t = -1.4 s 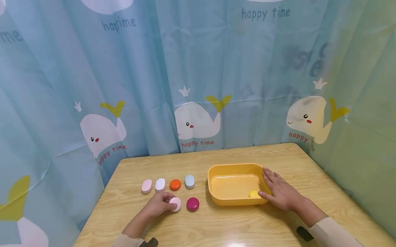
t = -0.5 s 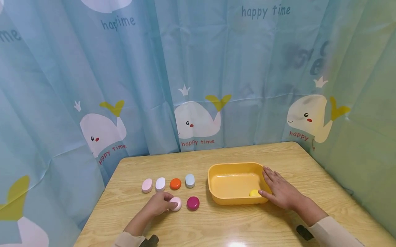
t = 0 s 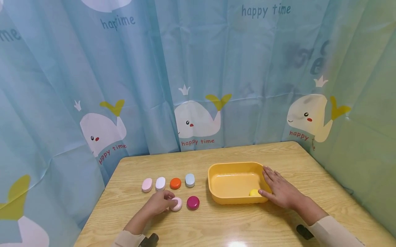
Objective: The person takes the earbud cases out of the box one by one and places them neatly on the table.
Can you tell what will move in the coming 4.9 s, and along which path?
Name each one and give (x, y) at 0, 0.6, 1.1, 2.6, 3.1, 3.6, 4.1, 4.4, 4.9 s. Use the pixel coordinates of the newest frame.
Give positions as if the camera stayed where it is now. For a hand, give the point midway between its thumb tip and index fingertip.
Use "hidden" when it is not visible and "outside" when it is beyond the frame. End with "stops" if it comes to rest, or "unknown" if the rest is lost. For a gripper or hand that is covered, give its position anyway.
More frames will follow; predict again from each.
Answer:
left hand: (176, 200) (190, 186) (210, 181) (249, 179) (254, 183) (256, 187) (259, 191) stops

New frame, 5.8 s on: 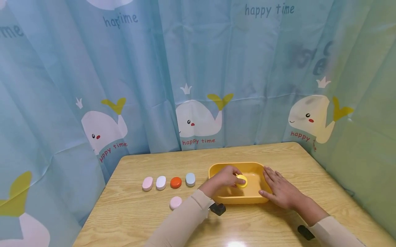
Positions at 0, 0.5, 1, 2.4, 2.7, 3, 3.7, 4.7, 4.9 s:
round yellow earbud case: (241, 181) (235, 180) (226, 179) (201, 181) (195, 182) (187, 185) (174, 189) (161, 200) (161, 200)
left hand: (245, 181) (239, 180) (229, 179) (204, 180) (197, 181) (190, 185) (177, 189) (163, 199) (163, 200)

